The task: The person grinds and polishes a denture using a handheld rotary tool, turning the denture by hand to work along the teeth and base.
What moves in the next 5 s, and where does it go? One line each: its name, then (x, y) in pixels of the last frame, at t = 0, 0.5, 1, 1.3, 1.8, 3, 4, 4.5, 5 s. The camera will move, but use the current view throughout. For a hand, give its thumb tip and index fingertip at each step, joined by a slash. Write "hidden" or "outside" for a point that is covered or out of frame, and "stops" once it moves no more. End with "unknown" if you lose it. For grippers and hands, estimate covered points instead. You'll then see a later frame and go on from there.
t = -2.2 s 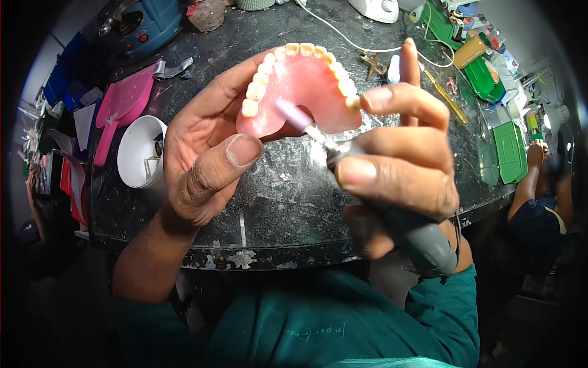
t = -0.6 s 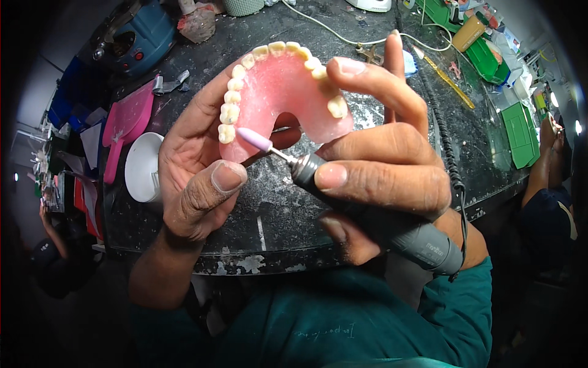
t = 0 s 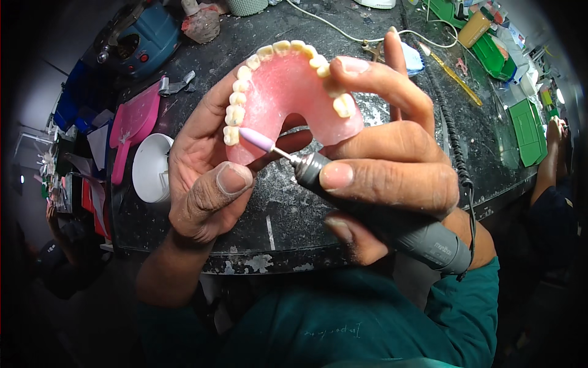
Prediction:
gray handheld rotary tool: (382, 212) (384, 213) (383, 212) (389, 210) (385, 213) (389, 208) (387, 203) (391, 196) (399, 192)
right hand: (323, 224)/(316, 191) (326, 227)/(319, 194) (324, 218)/(317, 188) (331, 222)/(321, 188) (326, 218)/(319, 188) (329, 212)/(323, 172) (325, 199)/(331, 158) (329, 197)/(333, 147) (332, 207)/(340, 145)

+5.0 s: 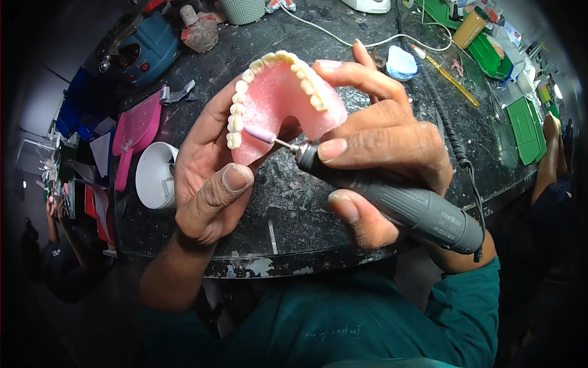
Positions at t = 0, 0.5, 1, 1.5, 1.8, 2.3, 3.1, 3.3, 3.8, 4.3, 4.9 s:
pink denture with white teeth: (282, 99) (279, 97) (276, 95) (278, 94) (276, 92) (280, 92) (278, 94) (278, 95) (277, 92) stops
gray handheld rotary tool: (388, 195) (385, 199) (386, 192) (378, 194) (380, 191) (397, 182) (393, 180) (391, 182) (394, 181) (380, 188) (379, 191)
right hand: (324, 211)/(329, 153) (326, 208)/(323, 160) (319, 193)/(326, 140) (317, 181)/(322, 136) (316, 191)/(317, 147) (336, 195)/(332, 142) (334, 202)/(322, 147) (331, 205)/(319, 149) (334, 197)/(332, 137) (317, 178)/(319, 137) (315, 166)/(317, 134)

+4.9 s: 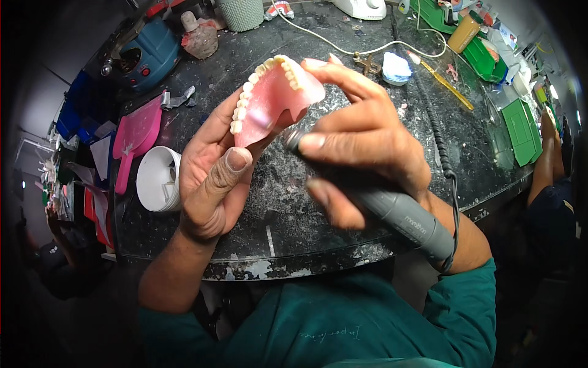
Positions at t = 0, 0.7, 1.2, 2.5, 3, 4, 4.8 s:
pink denture with white teeth: (275, 95) (265, 91) (260, 92) (285, 94) (245, 94) (289, 110) (280, 100)
gray handheld rotary tool: (372, 192) (364, 199) (357, 205) (362, 195) (369, 204) (390, 137) (372, 173)
left hand: (241, 150)/(254, 83) (232, 136)/(256, 78) (225, 130)/(258, 78) (266, 159)/(239, 74) (209, 124)/(239, 84) (246, 119)/(265, 91) (227, 121)/(251, 100)
right hand: (311, 170)/(313, 140) (305, 177)/(305, 149) (308, 182)/(304, 162) (305, 174)/(311, 144) (293, 211)/(301, 155) (311, 113)/(326, 69) (315, 151)/(327, 109)

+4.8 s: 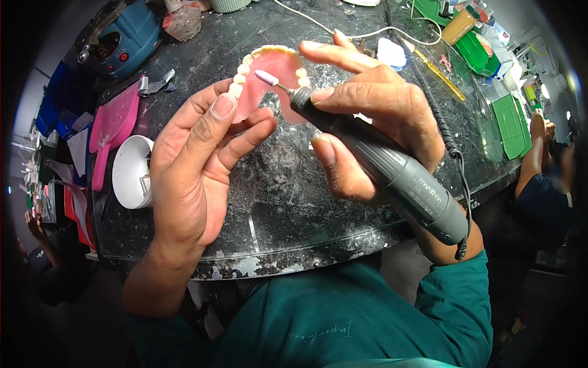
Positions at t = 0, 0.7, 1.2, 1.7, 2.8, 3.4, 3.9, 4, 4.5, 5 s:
right hand: (312, 137)/(331, 87) (311, 142)/(327, 86) (314, 141)/(326, 91) (321, 141)/(337, 90) (316, 145)/(322, 96) (317, 145)/(331, 96) (314, 144)/(332, 92) (308, 147)/(324, 93) (311, 146)/(327, 93) unknown

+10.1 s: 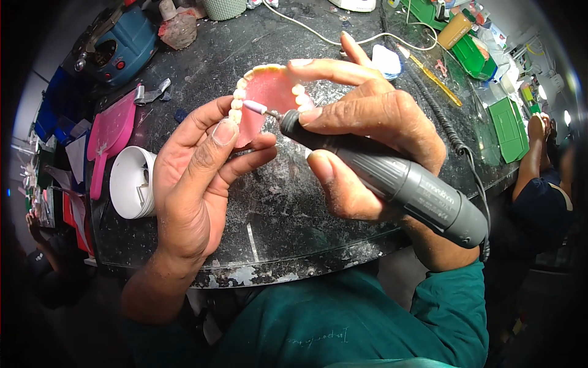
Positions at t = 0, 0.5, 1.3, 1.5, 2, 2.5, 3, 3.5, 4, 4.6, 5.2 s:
pink denture with white teeth: (270, 96) (269, 95) (251, 78) (250, 77) (246, 77) (246, 76) (250, 80) (254, 81) (258, 82) (260, 82) (266, 83)
gray handheld rotary tool: (384, 175) (383, 173) (355, 170) (355, 174) (353, 179) (352, 184) (352, 177) (356, 174) (357, 172) (360, 166) (355, 171)
left hand: (217, 123)/(238, 96) (217, 123)/(237, 96) (207, 117)/(242, 105) (209, 119)/(242, 109) (205, 118)/(239, 105) (209, 121)/(238, 106) (219, 124)/(242, 106) (224, 124)/(246, 103) (227, 125)/(250, 107) (227, 126)/(248, 101) (230, 128)/(253, 105)
right hand: (307, 159)/(316, 115) (307, 156)/(321, 109) (293, 157)/(299, 112) (291, 165)/(295, 126) unknown

